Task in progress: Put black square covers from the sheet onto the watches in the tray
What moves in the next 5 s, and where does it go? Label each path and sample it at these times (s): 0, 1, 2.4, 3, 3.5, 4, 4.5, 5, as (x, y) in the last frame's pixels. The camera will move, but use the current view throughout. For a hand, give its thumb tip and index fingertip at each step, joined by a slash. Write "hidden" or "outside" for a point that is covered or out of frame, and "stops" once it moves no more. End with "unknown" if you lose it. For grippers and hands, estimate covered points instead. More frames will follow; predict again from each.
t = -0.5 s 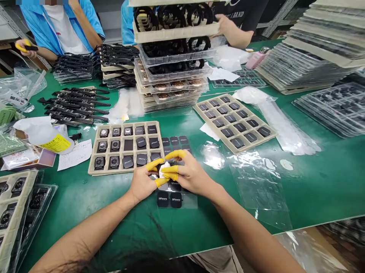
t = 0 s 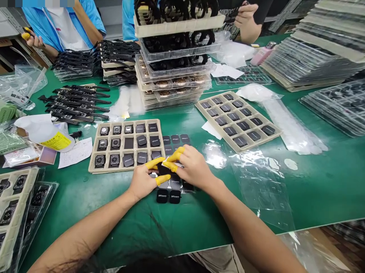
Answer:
small white wiping cloth: (167, 163) (173, 148) stops
black square cover: hidden hidden (174, 163) (166, 171) stops
right hand: (166, 167)/(169, 167) (176, 159)/(174, 154) (182, 163)/(181, 157) (165, 170)/(169, 165) (165, 170)/(168, 165) (165, 169)/(169, 166) (165, 170)/(168, 166) (165, 169)/(168, 162)

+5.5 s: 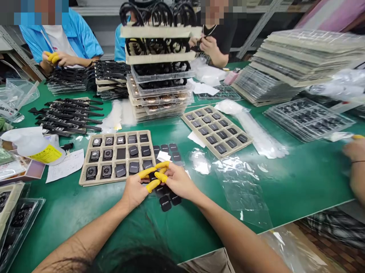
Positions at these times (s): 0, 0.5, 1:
black square watch body: (153, 176) (167, 158) (125, 150)
black square cover: (153, 175) (167, 158) (125, 149)
left hand: (158, 182)/(156, 170) (153, 175)/(158, 177) (154, 184)/(161, 181)
right hand: (155, 174)/(155, 170) (163, 159)/(163, 155) (124, 152)/(123, 148)

